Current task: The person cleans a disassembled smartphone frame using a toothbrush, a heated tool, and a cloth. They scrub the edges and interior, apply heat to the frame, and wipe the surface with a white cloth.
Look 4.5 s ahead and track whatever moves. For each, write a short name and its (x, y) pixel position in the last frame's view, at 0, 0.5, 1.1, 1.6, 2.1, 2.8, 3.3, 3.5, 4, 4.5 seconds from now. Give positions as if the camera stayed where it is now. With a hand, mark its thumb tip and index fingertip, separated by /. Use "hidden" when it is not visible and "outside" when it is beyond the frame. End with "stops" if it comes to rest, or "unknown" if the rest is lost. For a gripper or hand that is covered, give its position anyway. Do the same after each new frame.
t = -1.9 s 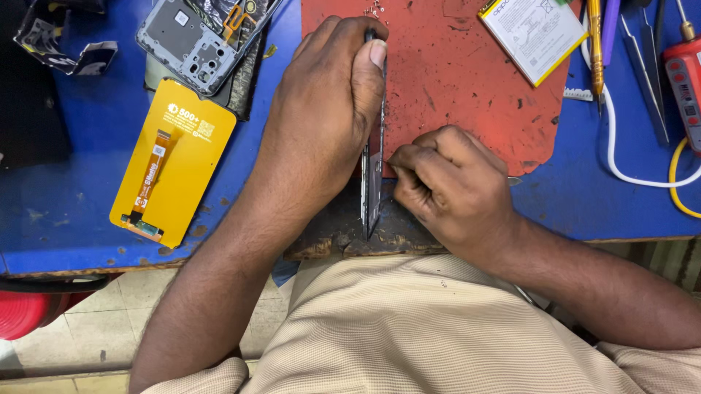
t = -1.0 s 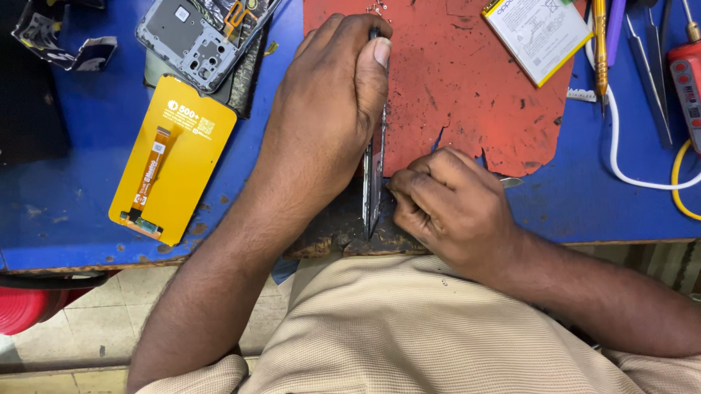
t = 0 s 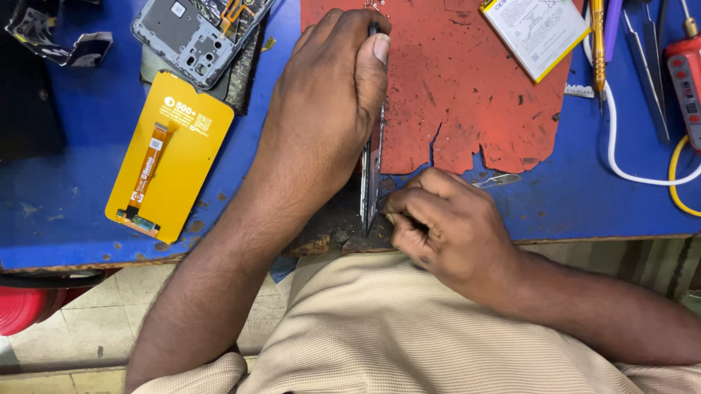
black and silver smartphone frame: (372, 131) (372, 131) (409, 114) (398, 131) (369, 89) (375, 95) (374, 91) (384, 114) (398, 145) (398, 160)
small metal scalpel blade: (381, 212) (387, 211) (423, 217) (420, 111) (415, 108) (415, 108) (415, 111) (418, 114) (417, 119) (415, 119)
left hand: (381, 39)/(372, 36) (381, 40)/(372, 33) (412, 169)/(358, 22) (412, 214)/(364, 103) (382, 142)/(296, 27) (390, 166)/(309, 51) (391, 160)/(310, 40) (404, 192)/(336, 79) (416, 219)/(370, 121) (420, 232)/(384, 146)
right hand: (396, 228)/(395, 207) (414, 218)/(410, 210) (435, 208)/(425, 214) (431, 117)/(434, 100) (422, 117)/(427, 101) (423, 119)/(429, 102) (421, 127)/(425, 104) (427, 125)/(430, 107) (425, 128)/(431, 110) (423, 134)/(432, 113)

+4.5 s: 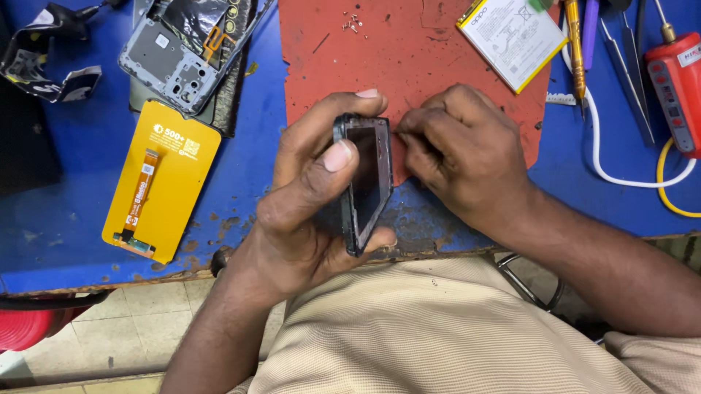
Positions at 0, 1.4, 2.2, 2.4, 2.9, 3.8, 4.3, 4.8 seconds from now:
small metal scalpel blade: (395, 132) (395, 168) (395, 163) (395, 163) (395, 165) (396, 168) (396, 181) (395, 184)
left hand: (397, 242)/(345, 165) (390, 236)/(333, 174) (387, 236)/(326, 167) (390, 238)/(333, 169) (391, 240)/(333, 173) (391, 235)/(344, 173) stops
right hand: (405, 146)/(410, 127) (405, 182)/(406, 163) (404, 173)/(408, 156) (405, 177)/(407, 158) (403, 179)/(407, 159) (405, 184)/(406, 163) (405, 195)/(405, 171) (405, 201)/(403, 176)

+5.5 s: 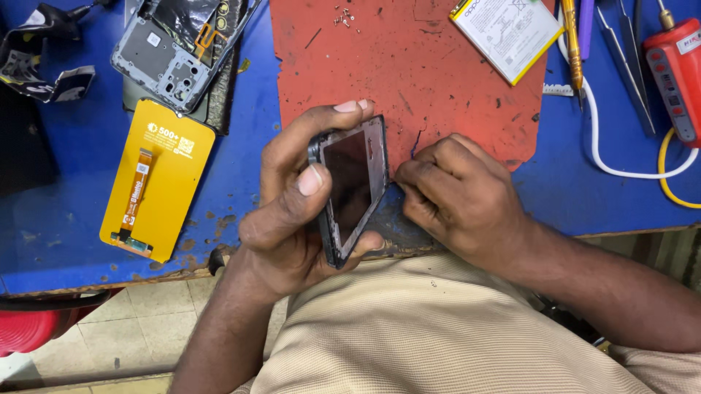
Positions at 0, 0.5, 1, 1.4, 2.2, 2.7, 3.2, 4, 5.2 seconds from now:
black and silver smartphone frame: (353, 182) (370, 216) (370, 171) (373, 177) (380, 192) (384, 197) stops
small metal scalpel blade: (392, 181) (395, 183) (413, 116) (404, 120) (402, 125) (406, 133) (406, 127) stops
left hand: (384, 241)/(325, 182) (359, 259)/(361, 175) (389, 248)/(355, 247) (382, 251)/(357, 275) (383, 244)/(373, 290) (378, 259)/(379, 289) stops
right hand: (402, 200)/(401, 173) (413, 200)/(410, 180) (428, 126)/(427, 110) (417, 128)/(418, 115) (414, 134)/(418, 124) (414, 139)/(417, 124) (417, 135)/(420, 121) stops

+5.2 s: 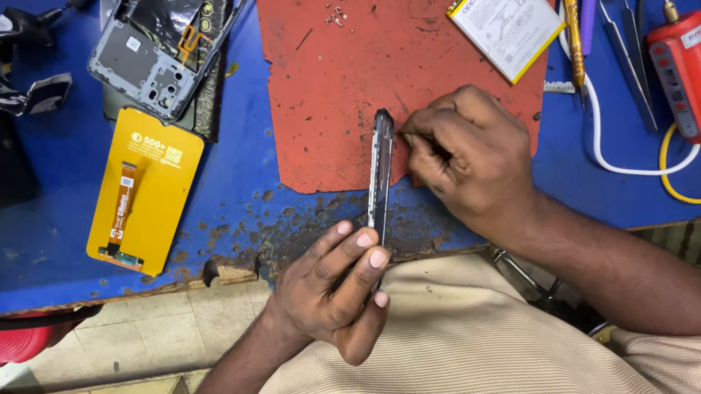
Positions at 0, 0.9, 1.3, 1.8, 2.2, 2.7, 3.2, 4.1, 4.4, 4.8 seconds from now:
black and silver smartphone frame: (379, 206) (380, 207) (381, 205) (388, 145) (384, 151) stops
small metal scalpel blade: (398, 132) (395, 149) (396, 153) (402, 100) (398, 91) (399, 102) (397, 122) (397, 123) (396, 118) (395, 126)
left hand: (371, 271)/(374, 299) (375, 274)/(378, 298) (374, 274)/(379, 298) (395, 226)/(397, 251) (391, 241)/(383, 248) (392, 241)/(386, 245) (391, 238)/(389, 240) stops
right hand: (411, 139)/(413, 127) (404, 155)/(407, 144) (408, 159)/(408, 147) (413, 107)/(422, 99) (412, 98)/(418, 90) (414, 109)/(417, 99) (408, 128)/(414, 119) (405, 129)/(412, 117) (405, 127)/(413, 115) (405, 137)/(411, 124)

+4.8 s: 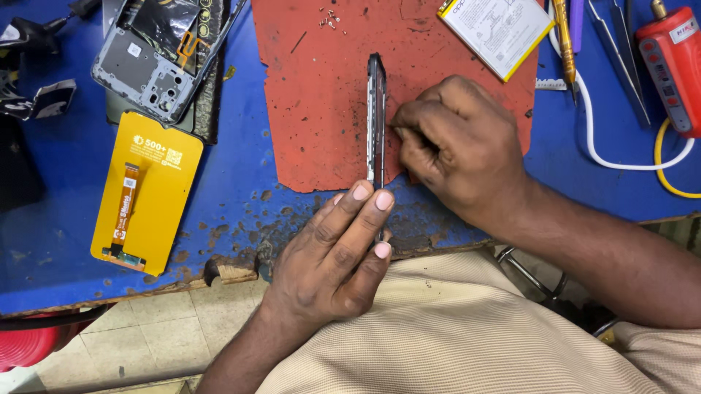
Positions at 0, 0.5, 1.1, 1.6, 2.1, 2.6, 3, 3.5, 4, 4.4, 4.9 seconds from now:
small metal scalpel blade: (390, 126) (387, 164) (392, 190) (386, 217) (390, 235) (390, 132) (392, 153) (390, 163) (393, 179) (391, 153) (391, 167)
right hand: (400, 136)/(405, 124) (396, 173)/(398, 155) (396, 212)/(398, 182) (394, 232)/(397, 208) (401, 245)/(400, 229) (404, 140)/(406, 130) (401, 162)/(402, 147) (400, 175)/(404, 160) (404, 186)/(409, 171) (402, 160)/(405, 151) (400, 174)/(406, 161)

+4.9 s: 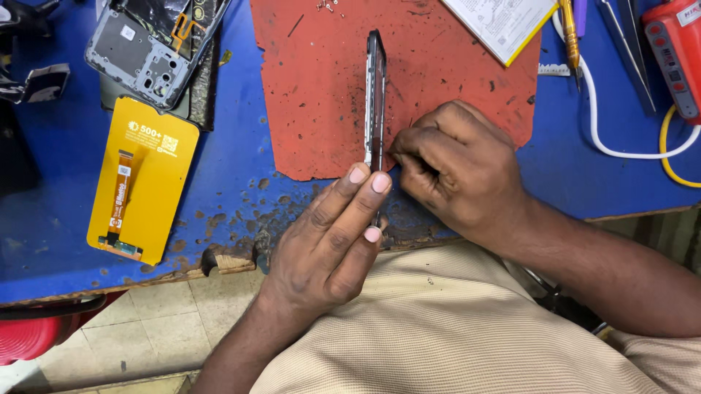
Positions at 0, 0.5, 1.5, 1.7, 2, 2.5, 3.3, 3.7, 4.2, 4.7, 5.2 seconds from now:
black and silver smartphone frame: (375, 128) (370, 132) (322, 127) (315, 113) (313, 102) (235, 114) (170, 120) (170, 118) (228, 128) (172, 116) (191, 118)
purple toothbrush: (579, 16) (579, 16) outside outside outside (364, 166) (372, 166) (395, 179) (385, 148) (488, 114) (390, 199)
small metal scalpel blade: (389, 153) (399, 146) (431, 135) stops
left hand: (379, 217)/(371, 220) (381, 223)/(370, 216) (159, 199)/(189, 28) (134, 145)/outside (136, 96)/outside (41, 150)/(123, 23) outside/(29, 51) outside (3, 159)/(100, 32) outside/(22, 33) outside/(30, 33)
right hand: (398, 160)/(403, 146) (408, 154)/(412, 140) outside outside outside (387, 178)/(398, 166) (400, 182)/(414, 163) (412, 187)/(452, 182) (415, 163)/(450, 152) (504, 137)/(532, 140) (434, 175)/(470, 190)

